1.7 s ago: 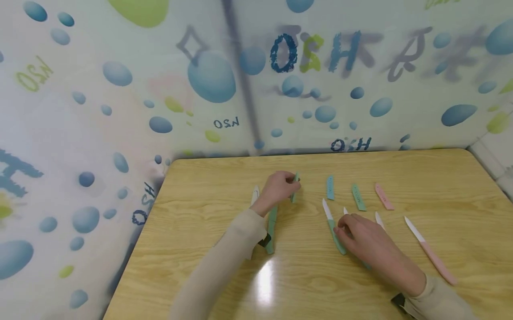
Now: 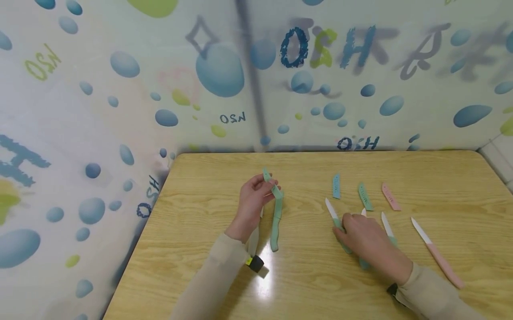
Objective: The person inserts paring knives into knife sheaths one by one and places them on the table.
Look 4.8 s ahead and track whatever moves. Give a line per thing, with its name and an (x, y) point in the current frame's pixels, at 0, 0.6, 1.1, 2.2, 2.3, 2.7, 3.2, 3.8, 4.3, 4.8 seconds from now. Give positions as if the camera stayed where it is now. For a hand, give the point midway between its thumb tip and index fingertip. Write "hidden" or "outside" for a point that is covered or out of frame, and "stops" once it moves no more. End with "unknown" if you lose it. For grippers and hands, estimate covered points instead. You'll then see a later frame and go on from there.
mint green knife sheath: (273, 184) (275, 187) (281, 193) (289, 199) (290, 200) (291, 201) (292, 201) (294, 202) (299, 203) (300, 204)
left hand: (269, 178) (271, 182) (276, 187) (284, 192) (284, 192) (286, 193) (286, 194) (290, 196) stops
right hand: (337, 232) (336, 230) (335, 229) (329, 228) (329, 228) (329, 228) (328, 227) (326, 227) stops

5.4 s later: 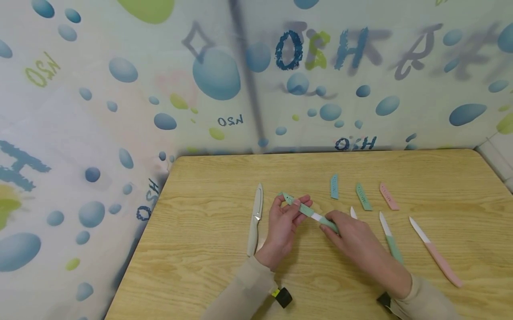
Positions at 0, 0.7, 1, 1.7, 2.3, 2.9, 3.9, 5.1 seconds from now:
mint green paring knife: (325, 222) (324, 222) (325, 222) (324, 221) (321, 223) (297, 224) (293, 225) (293, 227)
right hand: (320, 224) (318, 224) (318, 224) (318, 224) (315, 224) (321, 226) (326, 228) (341, 218)

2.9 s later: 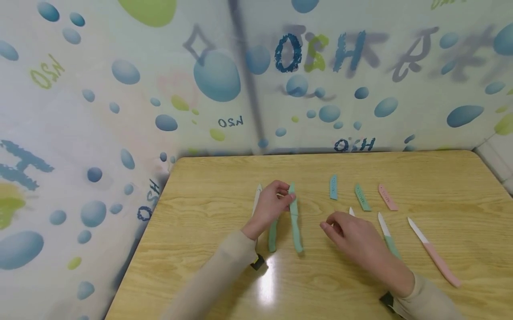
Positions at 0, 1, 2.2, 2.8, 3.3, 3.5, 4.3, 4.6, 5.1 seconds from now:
blue knife sheath: (333, 187) (333, 187) (333, 187) (333, 187) (333, 187) (332, 188) hidden hidden (327, 203)
left hand: (289, 191) (291, 196) (292, 189) (274, 192) (257, 196) (255, 196) (259, 197) (263, 198) (282, 194)
right hand: (320, 226) (325, 228) (339, 218) (336, 194) (333, 181) (332, 181) (327, 188) (321, 195) (327, 192)

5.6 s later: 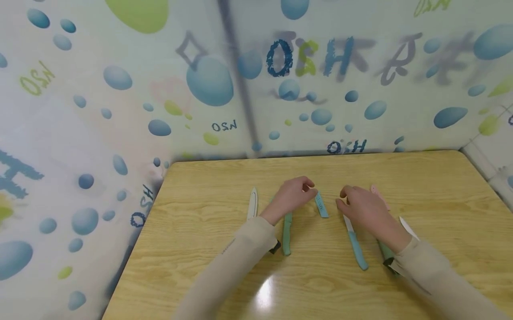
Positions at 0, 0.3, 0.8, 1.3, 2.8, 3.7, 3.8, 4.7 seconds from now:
blue knife sheath: (321, 205) (321, 205) (323, 209) (323, 197) (290, 190) (286, 194) stops
blue paring knife: (354, 239) (354, 239) (354, 239) (354, 239) (354, 239) (351, 238) (350, 238) (351, 227)
left hand: (311, 188) (313, 190) (318, 199) (317, 200) (290, 181) (281, 185) stops
right hand: (336, 201) (342, 203) (348, 208) (349, 209) (346, 224) (349, 243) (349, 242) (350, 230)

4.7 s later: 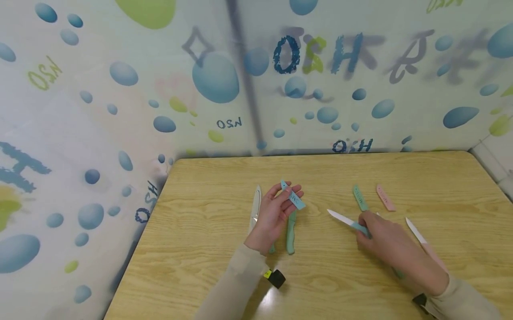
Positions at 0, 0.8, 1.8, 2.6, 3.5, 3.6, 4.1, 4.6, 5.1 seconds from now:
blue knife sheath: (293, 196) (292, 197) (296, 202) (298, 205) (302, 206) (303, 207) (305, 208) (307, 208) (309, 209)
blue paring knife: (358, 228) (352, 223) (344, 226) (340, 227) (337, 225) (337, 226) (335, 226) stops
left hand: (287, 185) (285, 187) (289, 192) (290, 196) (294, 199) (295, 199) (298, 199) (298, 200) (302, 202)
right hand: (355, 230) (342, 226) (336, 229) (332, 229) (329, 228) (329, 228) (327, 227) stops

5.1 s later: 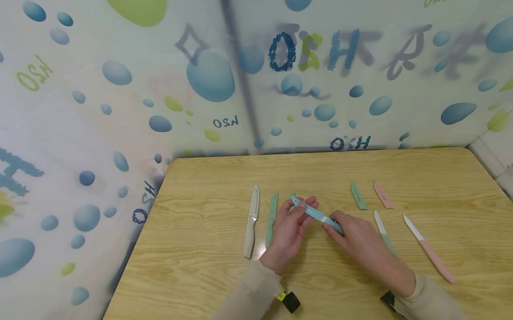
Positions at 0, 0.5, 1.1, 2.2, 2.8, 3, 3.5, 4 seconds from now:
blue paring knife: (330, 223) (329, 223) (329, 223) (329, 222) (324, 220) (326, 222) (318, 223) (312, 224)
left hand: (300, 201) (301, 202) (302, 202) (297, 199) (270, 194) stops
right hand: (323, 225) (322, 225) (322, 225) (322, 222) (321, 224) (321, 225) (315, 224) (310, 228)

